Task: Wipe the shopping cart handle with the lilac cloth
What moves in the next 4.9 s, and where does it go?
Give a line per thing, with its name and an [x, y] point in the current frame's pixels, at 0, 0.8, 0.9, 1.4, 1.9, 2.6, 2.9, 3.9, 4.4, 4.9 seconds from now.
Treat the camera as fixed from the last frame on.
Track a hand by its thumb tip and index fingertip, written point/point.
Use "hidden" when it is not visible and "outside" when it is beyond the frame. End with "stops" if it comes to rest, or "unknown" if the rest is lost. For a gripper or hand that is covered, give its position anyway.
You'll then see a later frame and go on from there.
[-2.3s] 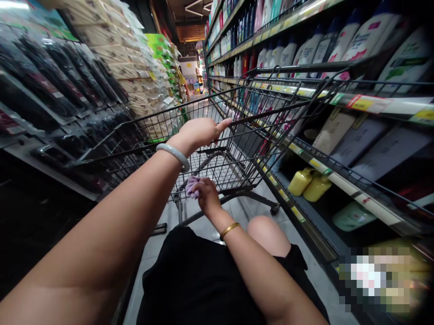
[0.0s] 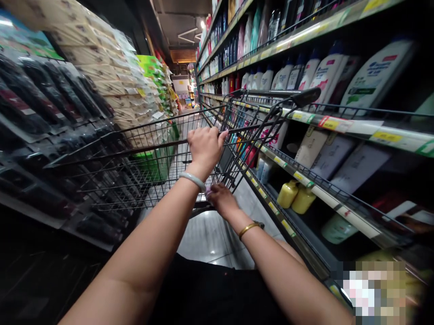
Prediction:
black wire shopping cart: [180, 162] [178, 163] [177, 163] [175, 162] [177, 160] [174, 161] [167, 167] [167, 171] [183, 169] [177, 167]
lilac cloth: [210, 190] [216, 176] [211, 182] [211, 171] [221, 161] [272, 139] [287, 138] [299, 158] [248, 186] [243, 189]
left hand: [229, 132]/[219, 136] [206, 128]/[199, 144] [203, 128]/[197, 144] [186, 130]/[182, 148] [218, 130]/[217, 137] [213, 139]/[209, 160] [211, 144]/[205, 169] [211, 146]/[203, 171] [218, 140]/[209, 164] [215, 136]/[208, 157]
right hand: [211, 192]/[207, 195] [215, 182]/[210, 181] [213, 188]/[208, 188] [212, 175]/[208, 175] [221, 158]/[215, 158] [268, 135]/[266, 120] [281, 141]/[286, 117] [312, 165]/[308, 159] [265, 154]/[256, 149] [251, 160]/[247, 158]

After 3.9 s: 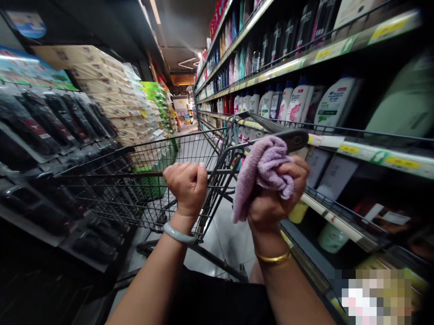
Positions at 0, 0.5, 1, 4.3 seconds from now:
black wire shopping cart: [166, 185] [179, 183] [174, 182] [199, 165]
lilac cloth: [262, 172] [236, 196] [232, 199] [186, 198]
left hand: [201, 164]/[195, 184] [207, 158]/[201, 178] [206, 155]/[201, 172] [182, 176]/[156, 147]
right hand: [271, 176]/[268, 172] [248, 167]/[241, 164] [238, 173]/[235, 172] [184, 198]/[187, 192]

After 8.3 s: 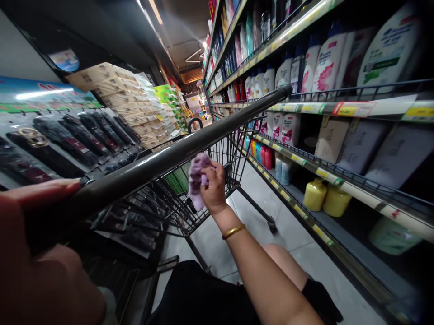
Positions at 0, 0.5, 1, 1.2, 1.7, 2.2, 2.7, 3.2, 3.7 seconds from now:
black wire shopping cart: hidden hidden hidden [207, 174] [200, 172] [198, 176] [173, 188] [155, 217] [163, 222]
lilac cloth: [199, 178] [194, 190] [197, 189] [198, 175] [216, 165] [227, 162] [220, 147] [238, 148] [248, 150]
right hand: [201, 180]/[195, 174] [195, 197]/[190, 192] [199, 192]/[193, 188] [201, 179]/[194, 169] [221, 162]/[218, 151] [233, 164]/[225, 150] [229, 151]/[217, 132] [237, 136]/[226, 131] [258, 141]/[243, 129]

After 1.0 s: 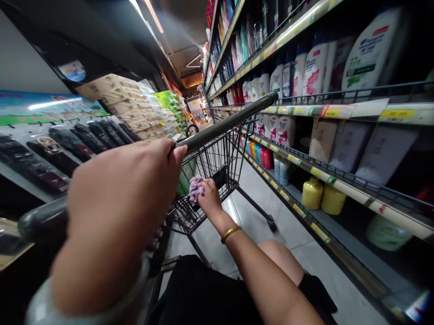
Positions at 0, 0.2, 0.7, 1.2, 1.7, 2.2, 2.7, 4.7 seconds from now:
black wire shopping cart: hidden [198, 173] [193, 172] [190, 175] [171, 185] [156, 208] [163, 214] hidden
lilac cloth: [196, 189] [195, 176] [212, 166] [221, 163] [212, 150] [228, 151] [238, 152] [215, 151]
right hand: [198, 192]/[193, 188] [198, 179]/[192, 170] [216, 163]/[213, 153] [226, 164]/[219, 153] [221, 153]/[209, 137] [226, 140]/[217, 136] [246, 144]/[233, 134] [200, 116]/[189, 118]

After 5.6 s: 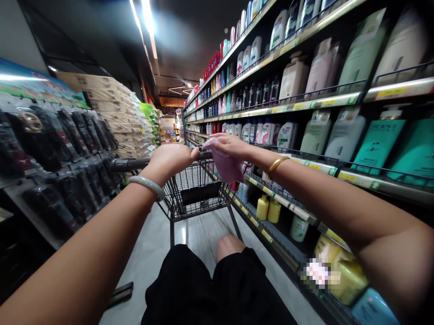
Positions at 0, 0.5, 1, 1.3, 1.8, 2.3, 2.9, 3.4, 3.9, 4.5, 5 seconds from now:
black wire shopping cart: [197, 182] [195, 185] [197, 184] [197, 183] [194, 186] [194, 184] [194, 184] [195, 185] [191, 184] stops
lilac cloth: [226, 161] [210, 169] [203, 164] [213, 155] [200, 153] [190, 153] [198, 158] [218, 145] [213, 155] [212, 156] [222, 148]
right hand: [210, 144]/[207, 146] [194, 147]/[199, 147] [194, 156]/[197, 147] [202, 144]/[206, 148] [194, 146]/[200, 148] [192, 146]/[191, 141] [198, 151]/[194, 145] [218, 146]/[219, 142] [220, 150]/[218, 145] [210, 154]/[213, 148] [222, 143]/[224, 143]

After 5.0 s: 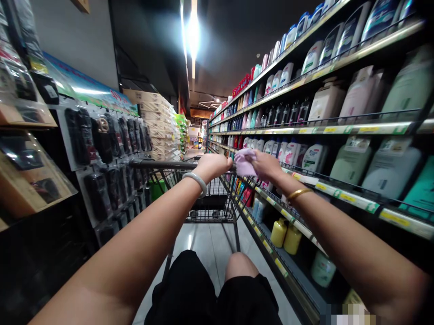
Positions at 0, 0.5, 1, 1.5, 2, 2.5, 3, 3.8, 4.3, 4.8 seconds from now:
black wire shopping cart: [209, 193] [206, 193] [205, 194] [201, 195] [200, 195] [200, 193] [200, 195] [202, 194] [202, 193] [205, 192]
lilac cloth: [245, 162] [250, 154] [252, 154] [227, 161] [228, 175] [226, 187] [227, 185] [249, 189] [248, 211] [268, 173]
left hand: [232, 158]/[222, 167] [222, 160]/[214, 166] [219, 161]/[213, 165] [214, 160]/[205, 165] [214, 162]/[207, 165] [213, 160]/[205, 166] [212, 159]/[203, 165] [213, 159]/[204, 165] [210, 159]/[202, 166] [208, 159]/[199, 166]
right hand: [246, 158]/[247, 157] [250, 155]/[250, 154] [251, 148]/[250, 147] [232, 164]/[232, 157] [229, 178]/[225, 176] [229, 189]/[226, 188] [225, 187]/[223, 187] [241, 198]/[240, 198] [249, 204]/[247, 205] [265, 165]/[267, 161]

